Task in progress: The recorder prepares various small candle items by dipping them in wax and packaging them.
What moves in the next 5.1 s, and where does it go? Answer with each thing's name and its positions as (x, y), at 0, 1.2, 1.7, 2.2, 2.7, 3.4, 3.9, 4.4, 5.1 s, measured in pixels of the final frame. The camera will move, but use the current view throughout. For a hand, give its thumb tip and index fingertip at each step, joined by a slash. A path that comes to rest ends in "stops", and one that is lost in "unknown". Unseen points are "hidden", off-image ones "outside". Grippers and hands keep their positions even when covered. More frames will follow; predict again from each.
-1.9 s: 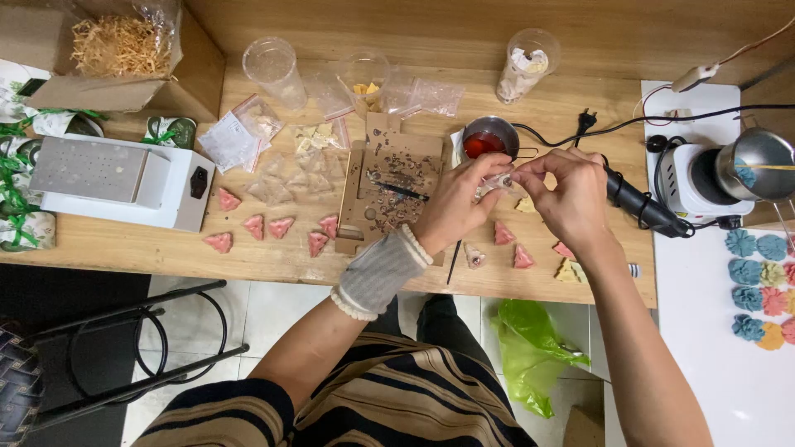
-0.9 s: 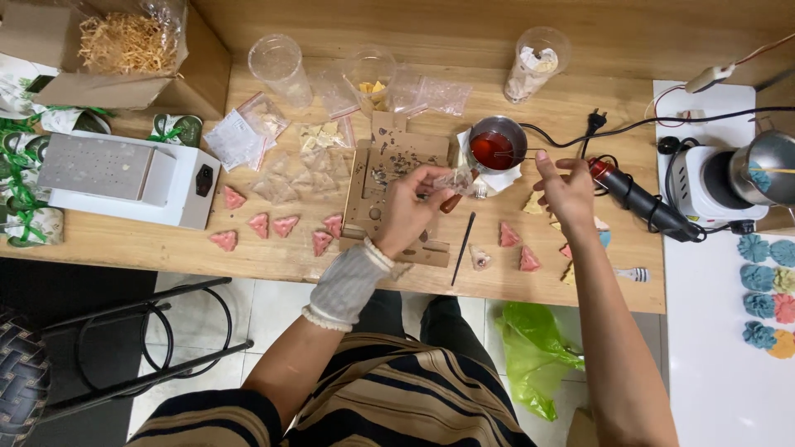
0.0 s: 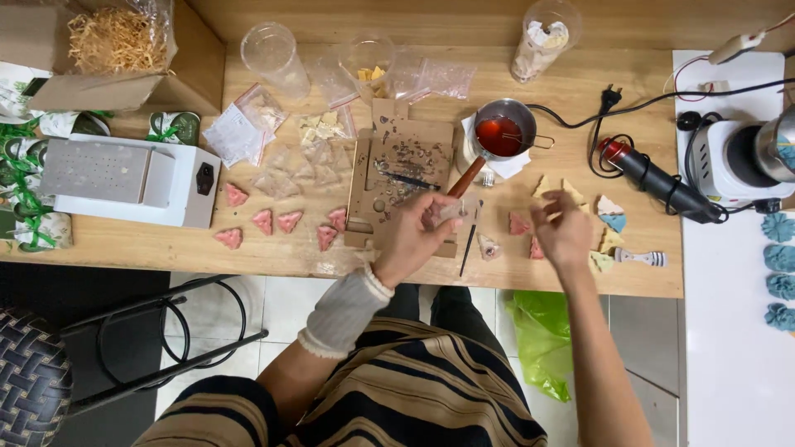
clear triangular tree mold: (448, 212) (527, 248) (487, 209) (452, 162) (474, 150) (501, 137) (498, 132) (467, 140) (480, 135)
metal spoon with thin handle: (506, 134) (506, 134) (506, 134) (506, 134) (525, 140) (547, 116) (550, 111) (512, 147) (533, 125)
left hand: (459, 224)/(453, 204) (502, 248)/(502, 228) (465, 208)/(474, 195) (430, 160)/(437, 157) (458, 148)/(460, 149) (485, 131)/(485, 135) (480, 128)/(479, 132) (449, 137)/(450, 141) (463, 133)/(461, 138)
right hand: (533, 210)/(544, 199) (528, 265)/(544, 238) (489, 232)/(505, 183) (539, 133)/(551, 158) (560, 134)/(563, 155) (582, 121)/(587, 149) (595, 118)/(597, 151) (534, 141)/(539, 158) (589, 124)/(577, 150)

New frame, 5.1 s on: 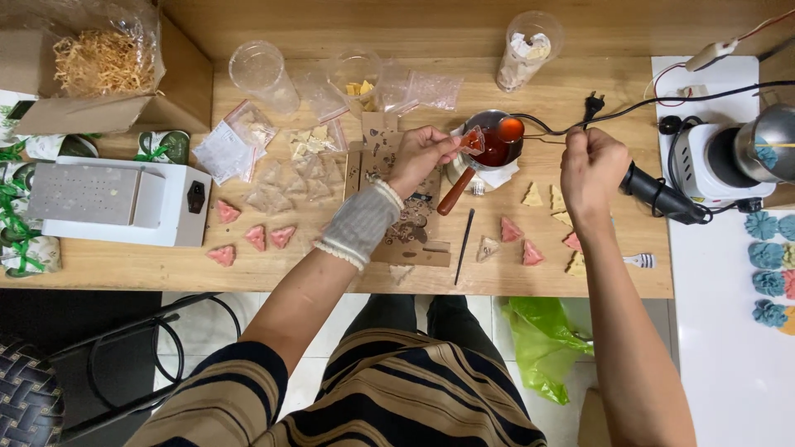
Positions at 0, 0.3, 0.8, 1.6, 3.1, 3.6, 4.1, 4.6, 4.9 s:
clear triangular tree mold: (472, 140) (488, 134) (490, 132) (463, 139) (482, 138) (475, 172) (550, 253) (577, 291) (554, 285)
metal spoon with thin handle: (523, 132) (527, 115) (531, 110) (501, 145) (532, 124) (493, 150) (504, 155) stops
left hand: (456, 139)/(454, 144) (471, 133)/(469, 138) (473, 128)/(473, 134) (444, 138)/(443, 136) (463, 138)/(465, 138) (454, 159)/(460, 162) (531, 235)/(532, 239) (541, 260)/(541, 257) (482, 253)/(472, 258)
right hand: (578, 130)/(568, 155) (575, 114)/(575, 147) (565, 121)/(573, 151) (529, 141)/(532, 162) (586, 123)/(574, 155) (525, 153)/(534, 174) (542, 281)/(575, 240) (567, 304)/(591, 291) (542, 294)/(566, 288)

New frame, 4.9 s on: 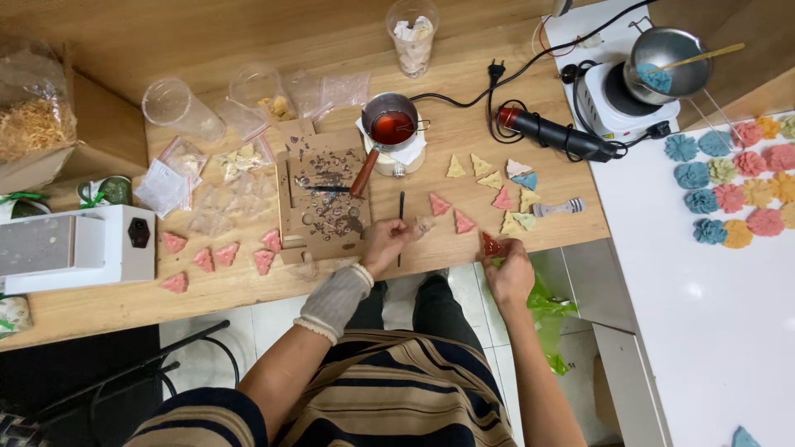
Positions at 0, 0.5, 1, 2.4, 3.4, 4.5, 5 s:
clear triangular tree mold: (424, 227) (427, 230) (384, 202) (400, 111) (373, 124) (396, 113) (375, 119)
metal spoon with thin handle: (397, 127) (397, 127) (397, 127) (409, 87) (411, 126) (401, 84) (419, 108)
left hand: (415, 230)/(409, 238) (428, 246)/(422, 221) (386, 217)/(379, 182) (400, 127)/(391, 98) (372, 136)/(364, 106) (396, 126)/(393, 103) (374, 130)/(367, 105)
right hand: (481, 257)/(502, 246) (491, 252)/(516, 235) (429, 119)/(448, 139) (426, 84)/(444, 103) (428, 110)/(436, 123) (421, 80)/(440, 101) (443, 94)/(451, 112)

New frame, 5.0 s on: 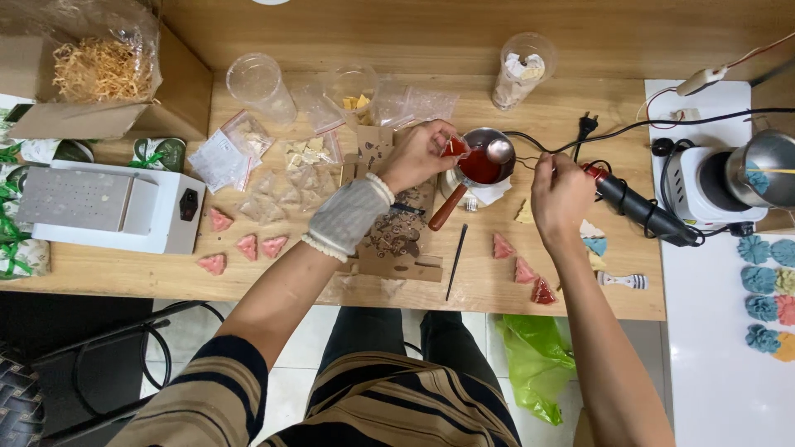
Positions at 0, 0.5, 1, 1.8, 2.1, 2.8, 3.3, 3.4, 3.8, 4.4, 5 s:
clear triangular tree mold: (455, 148) (448, 151) (480, 159) (477, 175) (513, 240) (483, 291) (485, 298) (476, 301) stops
metal spoon with thin handle: (512, 155) (493, 164) (520, 148) (504, 167) (473, 180) stops
left hand: (456, 162)/(454, 134) (448, 165)/(449, 137) (479, 174)/(480, 145) (478, 192)/(481, 161) (514, 258)/(523, 220) (473, 296)/(492, 281) (466, 293)/(489, 278) (470, 293)/(483, 275) (482, 312)/(476, 306) (453, 353)/(450, 343) (475, 386)/(477, 377)
right hand: (547, 151)/(547, 170) (524, 159)/(525, 177) (560, 146)/(562, 172) (529, 155)/(525, 180) (588, 212)/(584, 225) (534, 321)/(552, 307) (520, 336)/(546, 321) (518, 342)/(538, 331) (516, 344)/(510, 348) (471, 369)/(471, 370) outside

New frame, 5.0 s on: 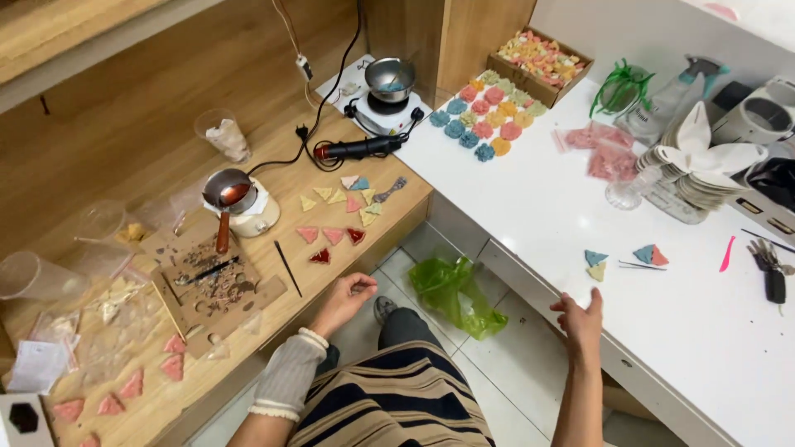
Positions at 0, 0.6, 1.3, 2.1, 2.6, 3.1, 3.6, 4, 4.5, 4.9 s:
pink wax tree in mold: (307, 233) (307, 233) (338, 217) (260, 219) (274, 219) (295, 223) (290, 228) (275, 221) stops
thin metal needle: (641, 266) hidden hidden hidden hidden (190, 182) (182, 176) hidden hidden hidden
left hand: (374, 289)/(374, 286) (280, 317)/(281, 323) (252, 300)/(254, 298) (244, 217)/(246, 206) (257, 216)/(259, 209) (272, 223)/(275, 215) (267, 230)/(267, 221) (269, 223)/(256, 218) stops
right hand: (567, 297)/(598, 292) (337, 314)/(348, 318) (334, 221)/(344, 203) (261, 215)/(255, 212) (274, 211)/(274, 210) (320, 197)/(312, 196) (308, 219)/(305, 212) (284, 221)/(274, 206) stops

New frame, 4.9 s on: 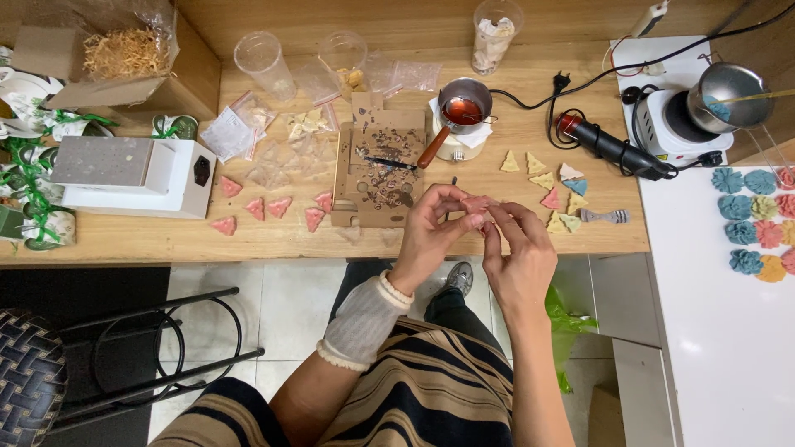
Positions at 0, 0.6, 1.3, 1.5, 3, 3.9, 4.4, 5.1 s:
thin metal needle: hidden hidden hidden hidden hidden hidden (542, 216) (598, 238)
left hand: (478, 217)/(467, 201) (480, 221)/(471, 201) (485, 221)/(478, 203) (486, 222)/(479, 203) (477, 213)/(466, 198) (478, 214)/(472, 203) (461, 202)/(460, 193) (475, 185)/(476, 185)
right hand: (489, 223)/(492, 207) (486, 224)/(489, 220) (496, 225)/(502, 205) (497, 223)/(501, 207) (485, 215)/(490, 209) (496, 225)/(495, 216) (534, 216)/(544, 225) (592, 240)/(586, 236)

